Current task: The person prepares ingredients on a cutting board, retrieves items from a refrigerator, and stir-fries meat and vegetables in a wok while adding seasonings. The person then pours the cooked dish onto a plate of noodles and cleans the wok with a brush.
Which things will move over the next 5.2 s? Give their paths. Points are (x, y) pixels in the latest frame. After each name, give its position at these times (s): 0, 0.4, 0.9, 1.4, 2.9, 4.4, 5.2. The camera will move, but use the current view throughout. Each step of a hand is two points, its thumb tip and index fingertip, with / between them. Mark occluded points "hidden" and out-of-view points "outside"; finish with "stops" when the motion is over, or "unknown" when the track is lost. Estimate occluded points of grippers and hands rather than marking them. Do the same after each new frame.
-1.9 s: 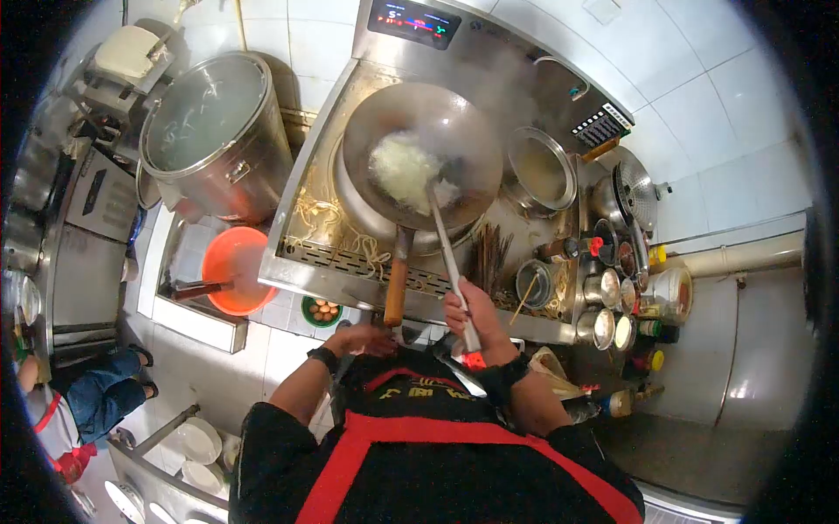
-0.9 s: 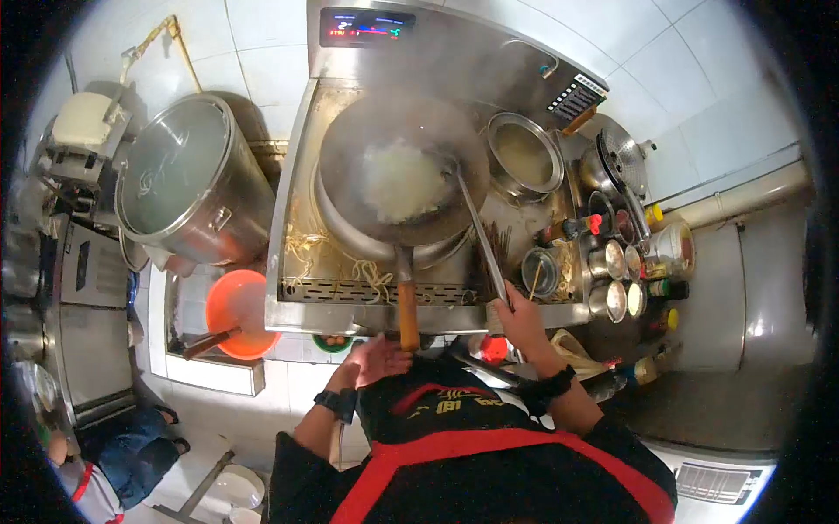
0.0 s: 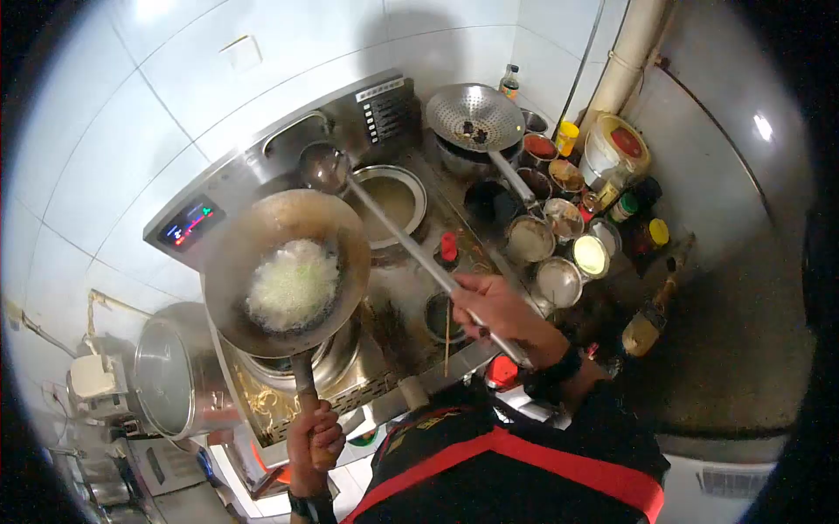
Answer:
wok with wooden handle: (287, 274) (351, 172) (408, 109) (432, 93) (284, 320) (277, 299) (277, 299)
long steel ladle: (404, 242) (531, 132) (560, 138) (566, 142) (535, 110) (535, 140) (463, 173)
perforated steel strainer: (475, 119) (475, 119) (475, 119) (475, 119) (475, 119) (478, 91) (472, 96)
fine mesh strainer: hidden hidden hidden (511, 164) hidden (498, 102) (474, 111)
left hand: (315, 407)/(316, 408) (373, 288)/(370, 295) (440, 144)/(442, 151) (462, 115)/(457, 119) (336, 418)/(345, 414) (480, 134)/(496, 147) (494, 183)/(496, 146)
right hand: (454, 291)/(438, 290) (543, 178)/(531, 181) (560, 176)/(559, 183) (567, 192)/(563, 187) (572, 161)/(563, 162) (529, 175)/(532, 185) (512, 216)/(496, 217)

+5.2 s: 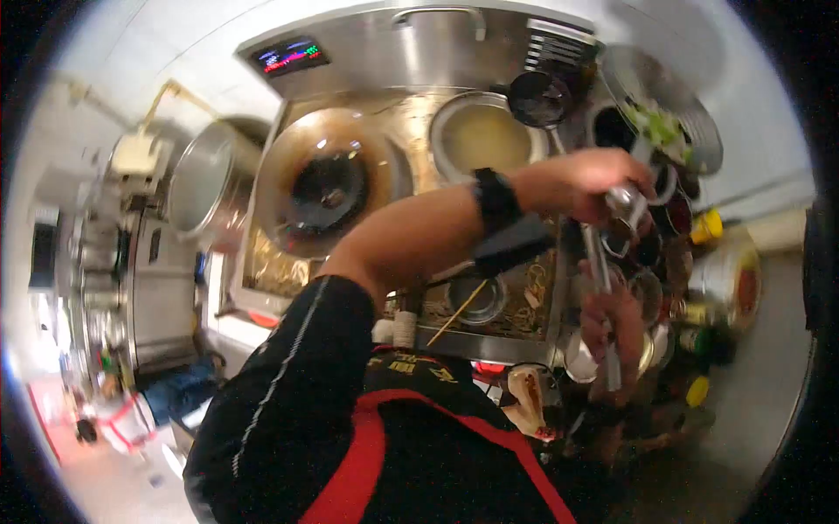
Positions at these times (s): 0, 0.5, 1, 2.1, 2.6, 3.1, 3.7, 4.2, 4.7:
long steel ladle: (581, 210) (377, 271) (342, 241) stops
perforated steel strainer: (659, 111) (634, 142) (634, 136) stops
fine mesh strainer: (652, 128) (633, 162) (630, 151) stops
small metal seasoning spoon: hidden hidden (644, 264) (642, 246) (660, 254) (647, 252) (659, 247) (426, 155) (298, 191)
left hand: (612, 234)/(648, 197) (599, 198)/(610, 195) (527, 181)/(519, 181) (616, 281)/(624, 271) (597, 254)/(610, 239) (475, 178)/(479, 153) (280, 208)/(284, 194) (313, 331)/(316, 326) (272, 327)/(273, 325)
right hand: (599, 283)/(583, 266) (393, 278)/(400, 293) (644, 266)/(650, 269) (653, 243)/(650, 237) (668, 255)/(663, 253) (658, 252)/(654, 252) (678, 260)/(674, 254) (455, 165)/(456, 156) (309, 185)/(305, 183)

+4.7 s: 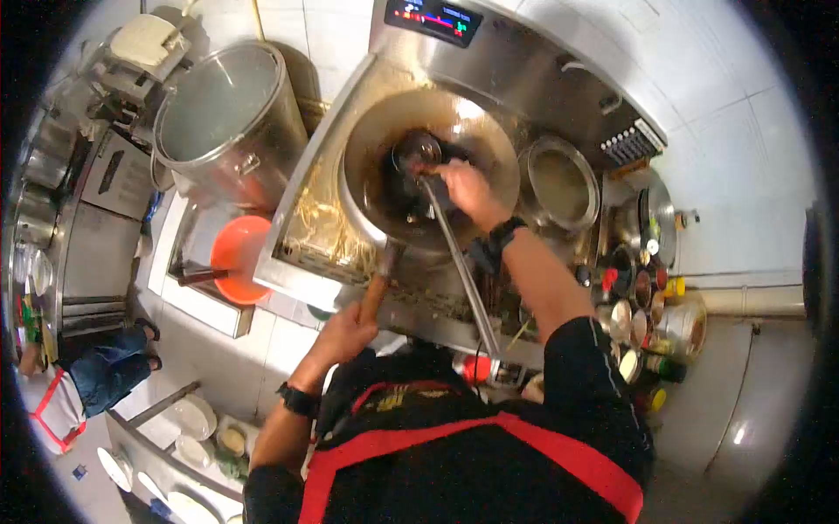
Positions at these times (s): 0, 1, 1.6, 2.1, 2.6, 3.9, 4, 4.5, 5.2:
wok with wooden handle: (430, 170) (404, 160) (402, 161) (401, 161) (410, 165) (394, 161) (392, 160) (400, 169) (435, 172)
small metal seasoning spoon: (426, 169) hidden (651, 297) (627, 294) (682, 286) (649, 300) hidden hidden hidden
glass sauce jar with red label: (654, 340) (654, 340) (654, 340) (654, 340) (654, 340) (654, 340) (655, 343) (619, 337) (436, 297)
left hand: (372, 325)/(361, 321) (359, 322)/(355, 316) (362, 324)/(355, 322) (364, 326)/(357, 324) (374, 323)/(369, 314) (352, 318)/(344, 315) (361, 319)/(351, 316) (356, 325)/(341, 317) (445, 323)/(451, 284)
right hand: (447, 170)/(437, 164) (640, 292)/(638, 295) (658, 310)/(655, 306) (634, 293)/(633, 293) (690, 308)/(688, 306) (655, 304)/(653, 310) (662, 326)/(663, 336) (664, 332)/(669, 349) (483, 325)/(493, 287)

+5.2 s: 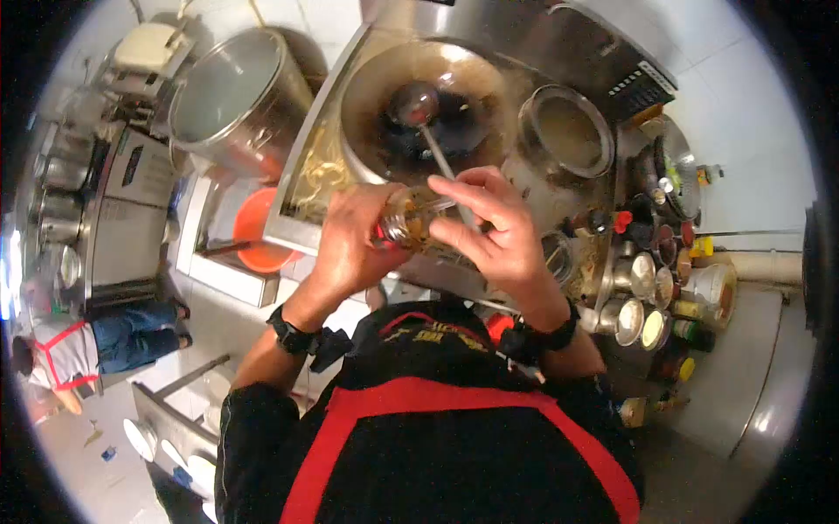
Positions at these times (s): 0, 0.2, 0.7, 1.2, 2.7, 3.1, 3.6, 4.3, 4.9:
long steel ladle: (439, 157) (439, 157) (439, 157) (439, 157) (439, 157) (439, 157) (439, 157) (439, 157) (447, 191)
glass sauce jar with red label: (406, 219) (351, 231) (351, 235) (371, 255) (325, 215) (481, 187) (711, 311) (697, 292) hidden
thin metal sauce spoon: (439, 204) (353, 239) (345, 253) (372, 263) (429, 102) (540, 191) hidden hidden hidden
left hand: (410, 241)/(407, 194) (352, 252)/(342, 202) (345, 252)/(346, 196) (342, 281)/(397, 237) (336, 229)/(325, 198) (497, 211)/(502, 170) (634, 275)/(665, 237) (374, 329)/(370, 341) (398, 284)/(393, 276)
right hand: (437, 231)/(442, 187) (367, 261)/(358, 242) (384, 274)/(369, 256) (435, 309)/(436, 289) (447, 111)/(445, 105) (540, 221)/(554, 187) (707, 308)/(728, 316) (707, 282)/(707, 275) (451, 275)/(455, 259)

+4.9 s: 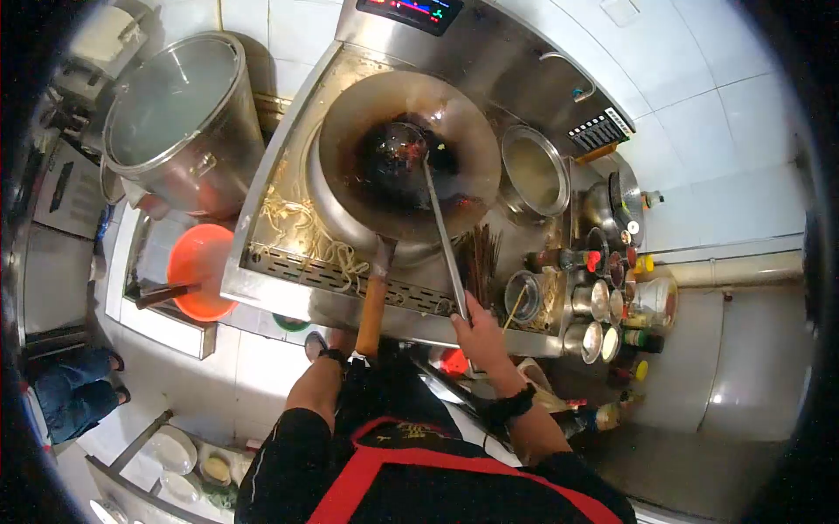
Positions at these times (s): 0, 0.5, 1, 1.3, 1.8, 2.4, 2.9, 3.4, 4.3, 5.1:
wok with wooden handle: (409, 157) (409, 157) (409, 157) (409, 157) (409, 161) (412, 159) (412, 159) (417, 137) (422, 147) (422, 147)
long steel ladle: (440, 229) (453, 237) (452, 234) (450, 235) (453, 215) (443, 248) (439, 240) (441, 228) (546, 243) (499, 275)
left hand: (363, 324)/(354, 315) (349, 320)/(344, 320) (361, 319)/(351, 316) (353, 352)/(340, 350) (397, 320)/(392, 333) unknown
right hand: (453, 317)/(450, 299) (480, 328)/(481, 302) (465, 315)/(457, 300) (466, 302)/(461, 305) (459, 282)/(468, 258) (460, 309)/(458, 288) (465, 325)/(464, 296) (476, 313)/(485, 282) (544, 318)/(539, 301) (523, 310)/(521, 284)

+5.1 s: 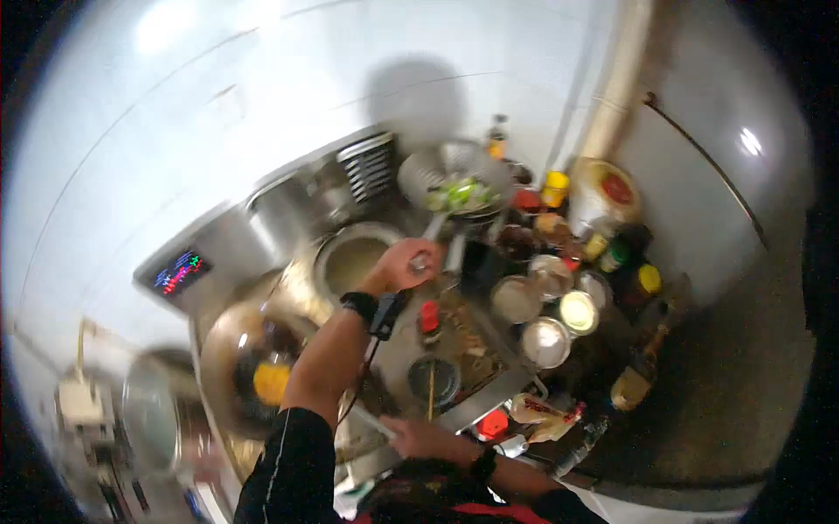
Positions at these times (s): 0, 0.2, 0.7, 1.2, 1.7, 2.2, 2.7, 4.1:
wok with wooden handle: (257, 367) (257, 367) (257, 367) (257, 367) (257, 367) (257, 367) (257, 367) (250, 388)
long steel ladle: (367, 418) (339, 401) (262, 413) (238, 410) (258, 392) (298, 406) (336, 400) (326, 405)
perforated steel strainer: (455, 182) (352, 182) (211, 366) (183, 358) (179, 359) (185, 337) (199, 267) (458, 188)
left hand: (430, 270)/(433, 257) (329, 363)/(332, 351) (253, 481)/(244, 478) (232, 483)/(227, 482) (234, 488)/(231, 486) (234, 468)/(228, 467) (237, 435)/(230, 419) (315, 487)/(316, 490)
right hand: (392, 436)/(381, 415) (384, 446)/(374, 425) (316, 457)/(307, 429) (326, 452)/(303, 436) (347, 436)/(322, 418) (388, 440)/(365, 423) (407, 443)/(394, 414) (375, 448)/(363, 434)

